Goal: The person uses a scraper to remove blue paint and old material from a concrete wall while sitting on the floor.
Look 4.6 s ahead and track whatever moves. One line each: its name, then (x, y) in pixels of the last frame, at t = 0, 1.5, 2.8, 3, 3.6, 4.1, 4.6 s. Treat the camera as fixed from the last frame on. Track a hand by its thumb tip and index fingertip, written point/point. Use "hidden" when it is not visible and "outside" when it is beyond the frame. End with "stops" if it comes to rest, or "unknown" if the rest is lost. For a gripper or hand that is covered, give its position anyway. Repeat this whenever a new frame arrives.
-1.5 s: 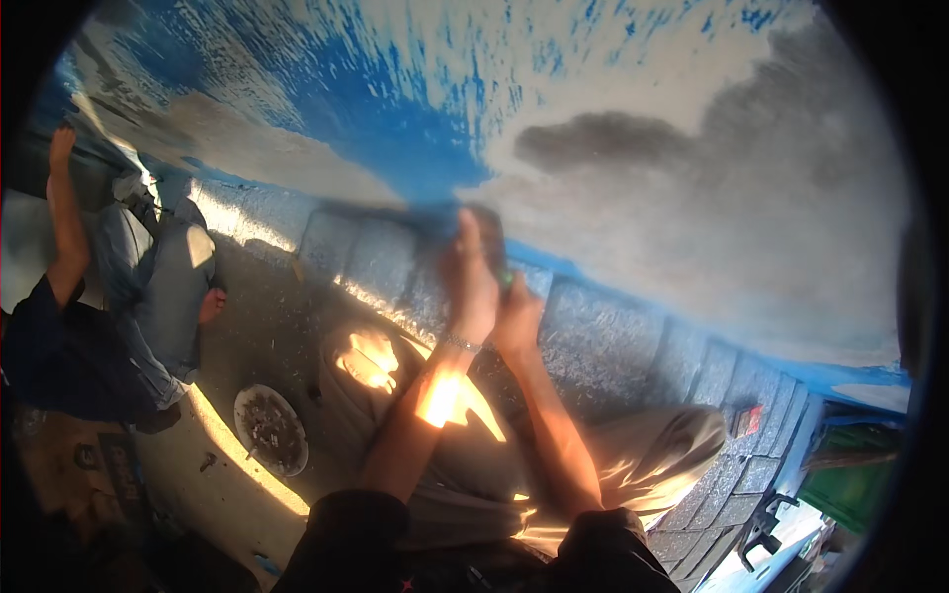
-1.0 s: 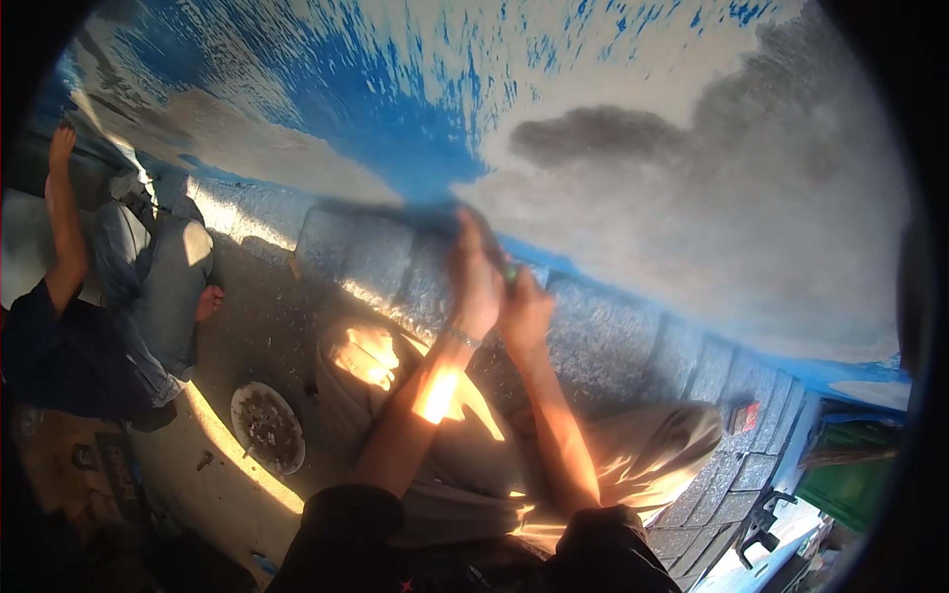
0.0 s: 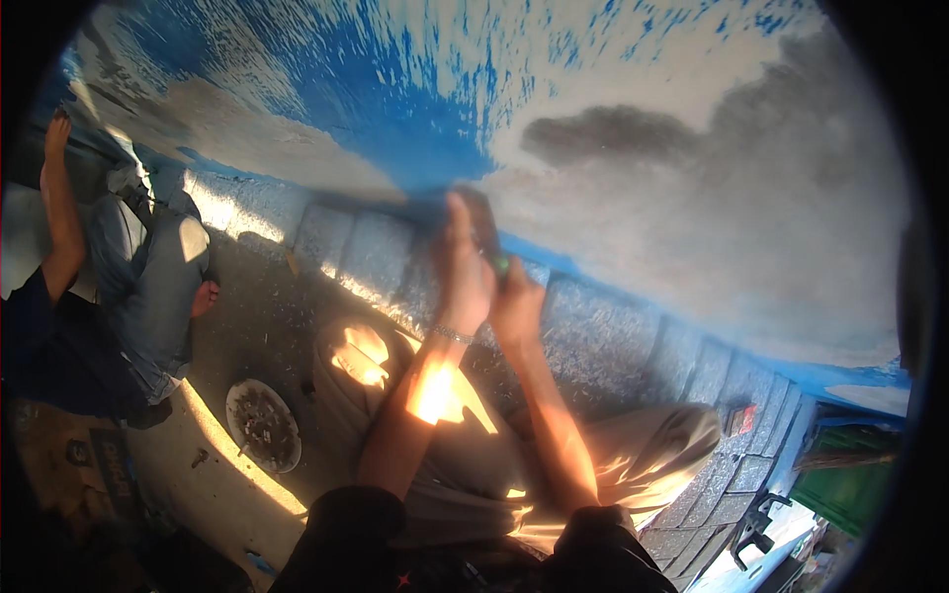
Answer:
metal paint scraper with green handle: (492, 246) (551, 280) (658, 335) (660, 345) (674, 340) (591, 309) (517, 288)
left hand: (448, 200)/(476, 236) (539, 226)/(466, 178) (579, 330)/(567, 288) (524, 345)/(519, 292) (649, 384)/(659, 371) (462, 252)/(457, 268) (449, 254)/(456, 265)
right hand: (479, 265)/(500, 269) (540, 293)/(556, 307) (636, 341)/(629, 340) (647, 349)/(639, 345) (648, 350)/(649, 339) (584, 335)/(585, 326) (508, 325)/(537, 282)

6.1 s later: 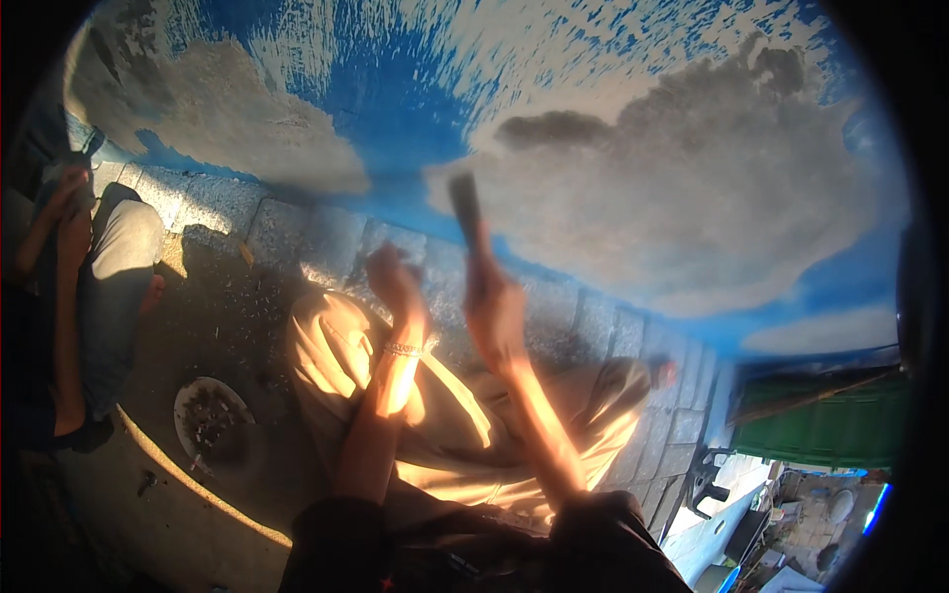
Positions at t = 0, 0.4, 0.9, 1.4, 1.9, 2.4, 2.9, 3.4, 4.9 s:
metal paint scraper with green handle: (473, 230) (475, 275) (475, 285) (476, 245) (471, 211) (456, 211) (436, 218) (431, 229) (460, 276)
right hand: (467, 260)/(483, 217) (470, 294)/(488, 254) (471, 315)/(495, 272) (469, 278)/(497, 232) (458, 243)/(490, 196) (451, 249)/(474, 198) (432, 250)/(454, 200) (433, 262)/(454, 216) (450, 296)/(486, 248)

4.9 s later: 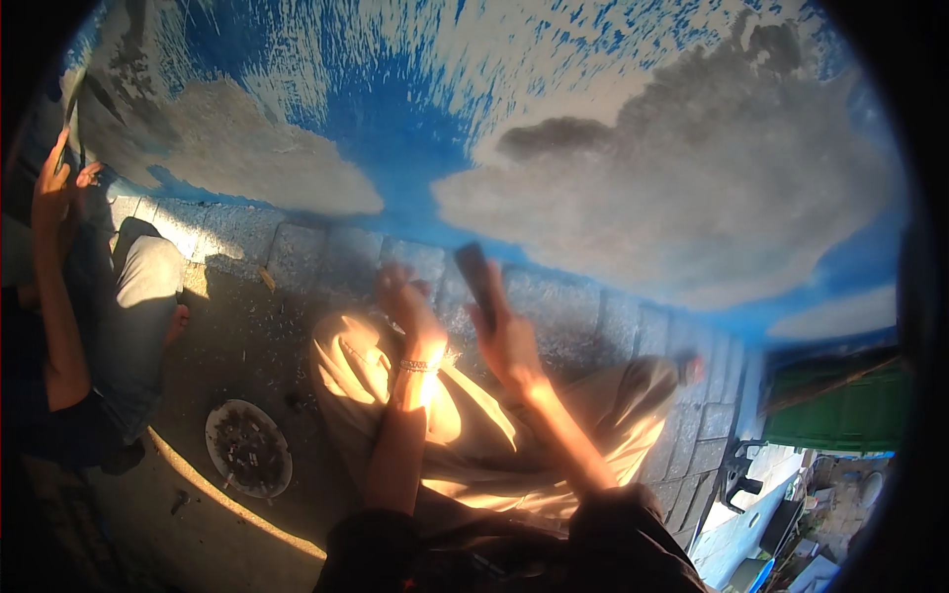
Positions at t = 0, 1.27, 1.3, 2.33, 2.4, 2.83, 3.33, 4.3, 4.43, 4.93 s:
metal paint scraper with green handle: (480, 289) (543, 311) (540, 308) (547, 306) (547, 306) (551, 299) (537, 292) (508, 292) (536, 292) (533, 293)
left hand: (393, 265)/(400, 262) (495, 252)/(460, 210) (489, 250)/(454, 208) (454, 241)/(426, 225) (457, 242)/(438, 229) (424, 227)/(420, 223) (391, 214)/(392, 213) (366, 218)/(374, 216) (366, 220)/(375, 217) (369, 219)/(385, 215)
right hand: (472, 309)/(504, 259) (547, 334)/(550, 322) (545, 333)/(546, 322) (555, 329)/(552, 320) (554, 331)/(552, 322) (557, 325)/(557, 310) (545, 318)/(550, 302) (503, 302)/(506, 288) (543, 316)/(548, 302) (540, 308)/(545, 294)

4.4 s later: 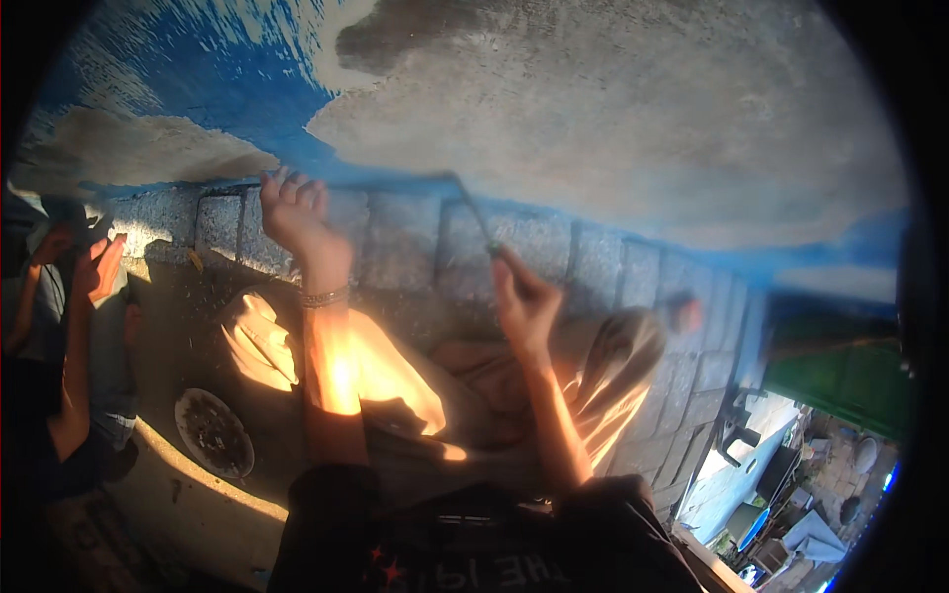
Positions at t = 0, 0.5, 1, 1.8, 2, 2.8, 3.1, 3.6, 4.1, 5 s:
metal paint scraper with green handle: (485, 233) (481, 234) (467, 223) (486, 237) (467, 230) (478, 243) (445, 235) (447, 233) (425, 239) (426, 222)
left hand: (261, 180)/(280, 170) (264, 177)/(290, 166) (261, 190)/(282, 174) (263, 184)/(292, 172) (263, 186)/(292, 172) (262, 185)/(291, 171) (262, 184)/(291, 171) (290, 176)/(296, 174) (281, 184)/(286, 186) (399, 193)/(421, 210)
right hand: (494, 262)/(501, 243) (491, 252)/(499, 233) (474, 237)/(475, 224) (491, 253)/(496, 239) (481, 240)/(487, 226) (487, 257)/(491, 242) (459, 250)/(461, 236) (456, 251)/(461, 237) (432, 254)/(435, 239) (441, 243)/(448, 227)

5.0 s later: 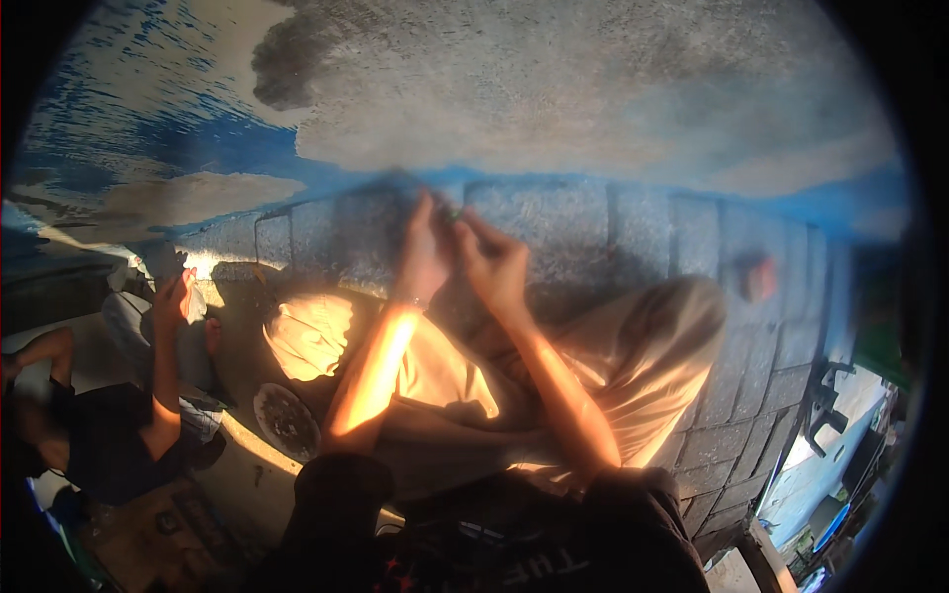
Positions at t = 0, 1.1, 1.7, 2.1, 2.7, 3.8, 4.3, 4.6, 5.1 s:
metal paint scraper with green handle: (446, 212) (456, 222) (431, 214) (458, 219) (430, 215) (408, 217) (424, 214) (411, 205) (422, 217)
left hand: (417, 190)/(442, 201) (433, 197)/(451, 219) (399, 192)/(426, 208) (432, 193)/(457, 216) (396, 190)/(425, 207) (385, 194)/(410, 209) (402, 191)/(427, 209) (381, 190)/(409, 202) (399, 191)/(420, 210)
right hand: (460, 230)/(468, 213) (465, 247)/(472, 229) (447, 231)/(454, 215) (473, 244)/(480, 228) (444, 229)/(451, 215) (429, 234)/(439, 222) (444, 236)/(451, 220) (430, 224)/(437, 211) (438, 238)/(444, 222)

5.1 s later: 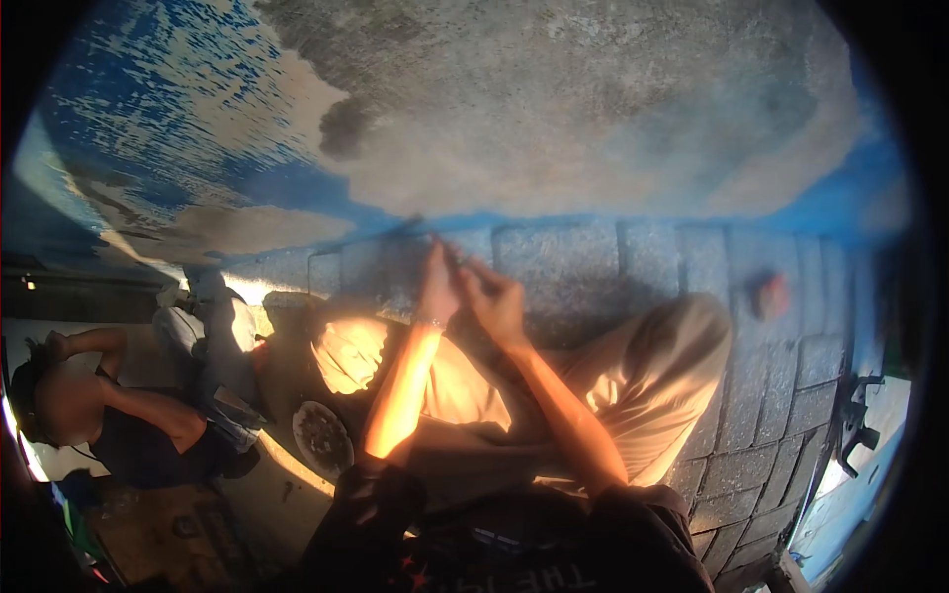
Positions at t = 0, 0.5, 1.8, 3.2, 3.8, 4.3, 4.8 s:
metal paint scraper with green handle: (452, 256) (432, 247) (421, 254) (429, 253) (431, 249) (426, 244) (426, 242)
left hand: (432, 234)/(451, 250) (414, 232)/(432, 238) (397, 231)/(421, 244) (399, 229)/(420, 242) (398, 228)/(424, 243) (390, 223)/(416, 234) (392, 222)/(416, 231)
right hand: (465, 273)/(471, 261) (448, 261)/(456, 249) (436, 272)/(441, 258) (440, 273)/(458, 281) (444, 269)/(461, 274) stops

